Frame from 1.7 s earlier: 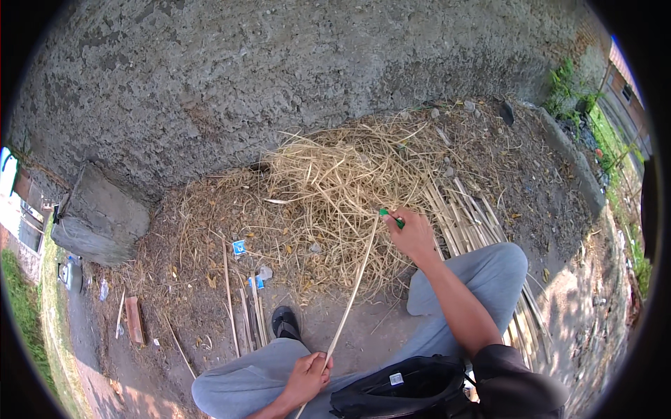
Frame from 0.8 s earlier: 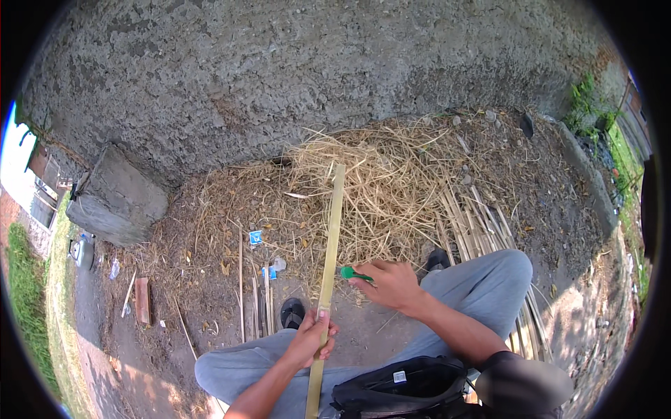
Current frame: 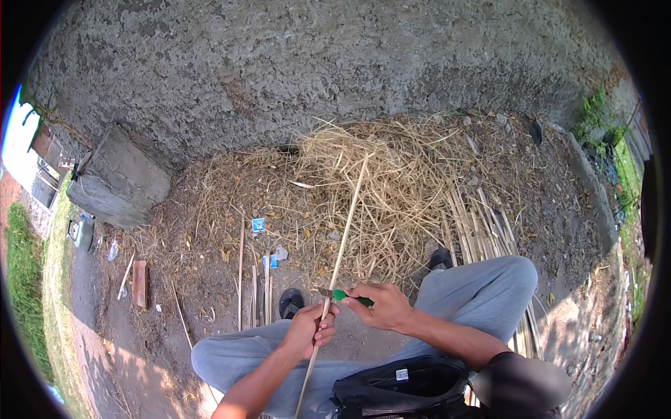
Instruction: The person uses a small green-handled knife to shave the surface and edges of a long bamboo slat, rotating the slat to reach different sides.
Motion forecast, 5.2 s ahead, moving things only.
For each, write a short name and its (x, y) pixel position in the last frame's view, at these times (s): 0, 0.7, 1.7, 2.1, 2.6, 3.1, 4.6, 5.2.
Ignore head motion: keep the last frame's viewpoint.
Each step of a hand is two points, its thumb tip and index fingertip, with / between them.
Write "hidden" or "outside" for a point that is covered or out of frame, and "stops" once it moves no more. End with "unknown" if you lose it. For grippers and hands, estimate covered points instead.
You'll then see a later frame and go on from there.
long bamboo slat: (331, 288) (341, 295) (341, 310) (338, 317) (338, 301) (348, 302) (328, 295) (330, 296)
green-handled utility knife: (344, 296) (373, 245) (418, 226) (370, 244) (367, 263) (401, 225) (341, 300) (343, 304)
left hand: (322, 301)/(335, 311) (325, 323)/(332, 338) (319, 337)/(323, 353) (326, 326)/(332, 341) (323, 320)/(332, 335) (321, 337)/(328, 353) (324, 317)/(334, 327) (328, 318)/(328, 328)
right hand: (347, 304)/(353, 298) (373, 247)/(378, 244) (408, 232)/(414, 234) (368, 246)/(376, 247) (368, 266)/(376, 261) (397, 230)/(404, 228) (346, 308)/(351, 299) (346, 310)/(350, 301)

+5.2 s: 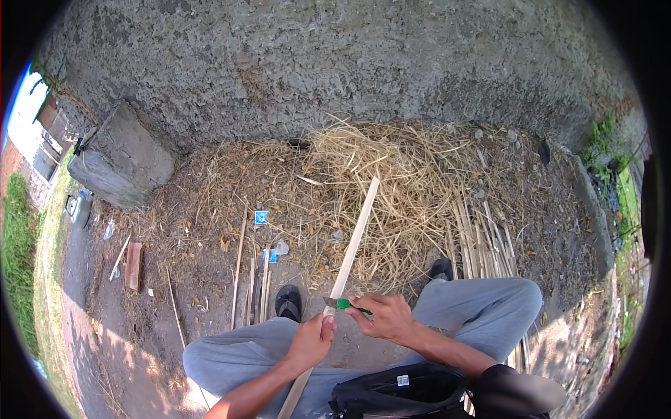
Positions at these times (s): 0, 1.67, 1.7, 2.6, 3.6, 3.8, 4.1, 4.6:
long bamboo slat: (334, 296) (352, 320) (341, 319) (352, 266) (344, 285) (345, 281) (346, 286) (349, 292)
green-handled utility knife: (347, 306) (432, 236) (434, 235) (414, 241) (378, 271) (381, 271) (381, 270) (377, 278)
left hand: (331, 318)/(329, 329) (320, 362)/(315, 363) (317, 359)/(313, 363) (338, 307)/(343, 320) (325, 305)/(342, 323) (322, 299)/(349, 325) (326, 297)/(353, 321) (333, 299)/(357, 320)
right hand: (350, 312)/(355, 303) (420, 240)/(425, 244) (417, 240)/(422, 244) (409, 246)/(412, 241) (378, 278)/(382, 270) (379, 278)/(384, 270) (381, 278)/(386, 271) (374, 284)/(378, 272)

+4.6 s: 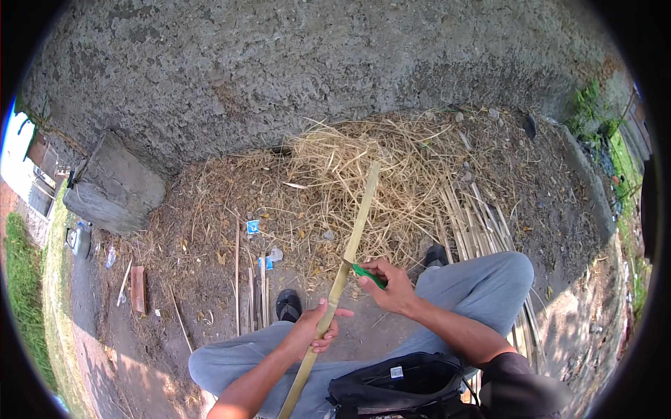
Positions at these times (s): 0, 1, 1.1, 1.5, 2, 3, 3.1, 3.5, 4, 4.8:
long bamboo slat: (338, 289) (349, 293) (350, 294) (356, 292) (357, 295) (350, 289) (343, 288) (338, 280) stops
green-handled utility knife: (363, 272) (365, 271) (369, 272) (376, 266) (379, 263) (372, 264) (369, 269) (353, 288) stops
left hand: (321, 298)/(350, 316) (345, 310)/(353, 319) (347, 311)/(354, 318) (334, 308)/(345, 314) (334, 311)/(332, 314) (343, 308)/(352, 309) (336, 304)/(348, 307) (329, 302)/(341, 310) stops
right hand: (361, 279)/(364, 267) (352, 286)/(356, 287) (353, 285)/(356, 291) (360, 278)/(364, 288) (364, 275)/(366, 284) (362, 276)/(363, 279) (363, 277)/(362, 275) (358, 295)/(352, 278) (356, 301)/(352, 286) (356, 301)/(351, 286)

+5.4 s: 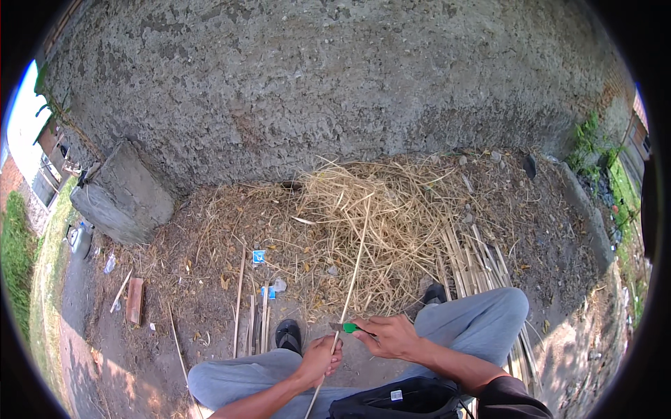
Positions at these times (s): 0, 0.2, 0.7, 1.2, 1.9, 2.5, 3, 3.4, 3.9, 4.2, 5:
long bamboo slat: (346, 306) (343, 307) (345, 305) (335, 307) (344, 310) (340, 313) (359, 323) (352, 315) (338, 315) (338, 311) (345, 321)
green-handled utility knife: (353, 329) (351, 329) (361, 313) (354, 317) (357, 315) (358, 306) (414, 253) (382, 287) (426, 250) (383, 288) (376, 294)
left hand: (333, 337)/(339, 349) (330, 336)/(336, 351) (326, 339)/(332, 356) (321, 334)/(325, 350) (325, 330)/(333, 348) (324, 337)/(326, 353) (327, 357)/(328, 374) (323, 353)/(326, 370) (314, 351)/(320, 365) (326, 341)/(334, 346) (337, 343)/(339, 347)
right hand: (357, 337)/(354, 322) (355, 337)/(353, 323) (371, 313)/(370, 303) (357, 323)/(357, 311) (362, 320)/(361, 308) (360, 311)/(362, 299) (413, 260)/(415, 255) (382, 295)/(384, 283) (425, 253)/(425, 257) (383, 291)/(389, 284) (377, 304)/(382, 292)

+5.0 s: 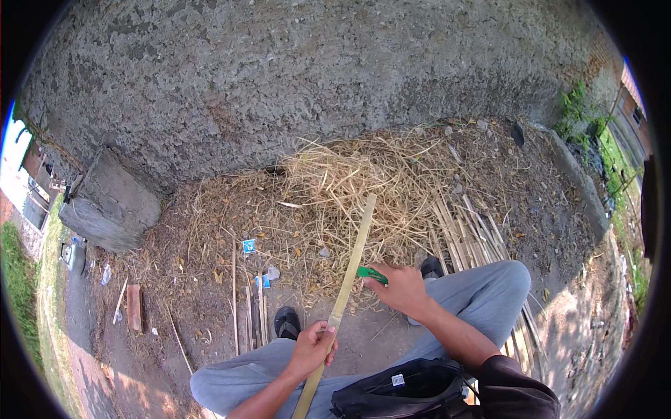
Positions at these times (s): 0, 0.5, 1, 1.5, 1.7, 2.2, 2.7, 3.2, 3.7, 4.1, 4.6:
long bamboo slat: (340, 305) (337, 302) (333, 304) (341, 301) (344, 300) (342, 300) (341, 304) (357, 307) (354, 305) (343, 302) (340, 302)
green-handled utility knife: (369, 273) (381, 262) (354, 289) (385, 261) (382, 264) (384, 263) (380, 266) (385, 269) (384, 265) (361, 288) (359, 296)
left hand: (335, 328)/(337, 331) (324, 325)/(333, 330) (320, 323)/(333, 331) (341, 332)/(337, 331) (344, 334)/(338, 332) (341, 332)/(338, 331) (341, 332)/(338, 332) (340, 333)/(345, 330) (338, 333)/(345, 332) (329, 325)/(340, 339) (350, 336)/(337, 344)
right hand: (371, 284)/(375, 272) (381, 267)/(382, 263) (361, 293)/(361, 281) (372, 272)/(372, 267) (371, 274)/(371, 269) (371, 275)/(372, 270) (368, 277)/(367, 276) (367, 277)/(372, 283) (370, 271)/(370, 275) (357, 295)/(371, 287) (371, 299)/(371, 295)

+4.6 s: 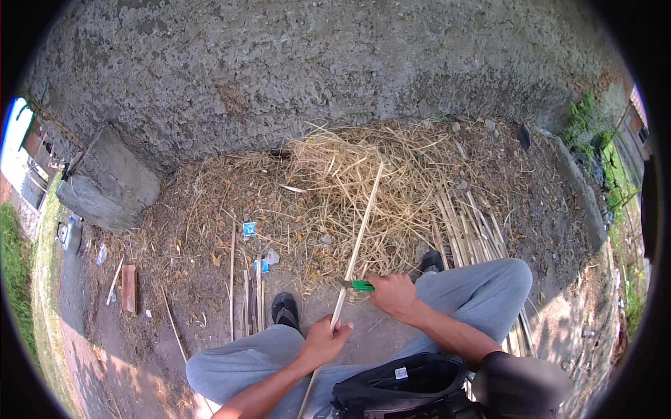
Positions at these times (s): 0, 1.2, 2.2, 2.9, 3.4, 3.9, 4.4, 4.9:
long bamboo slat: (343, 290) (346, 286) (339, 282) (341, 283) (345, 292) (353, 305) (349, 311) (330, 289)
green-handled utility knife: (362, 285) (363, 282) (358, 283) (360, 281) (363, 279) (380, 250) (387, 234) (405, 225)
left hand: (352, 326)/(338, 333) (341, 306)/(347, 325) (333, 300)/(338, 315) (334, 298)/(338, 321) (339, 301)/(343, 326) (344, 317)/(343, 341) (330, 336)/(334, 360) (311, 327)/(317, 349)
right hand: (374, 289)/(374, 284) (370, 285)/(370, 282) (370, 286)/(369, 282) (372, 283)/(373, 281) (375, 275)/(376, 274) (391, 257)/(391, 257) (396, 242)/(396, 242) (410, 236)/(412, 235)

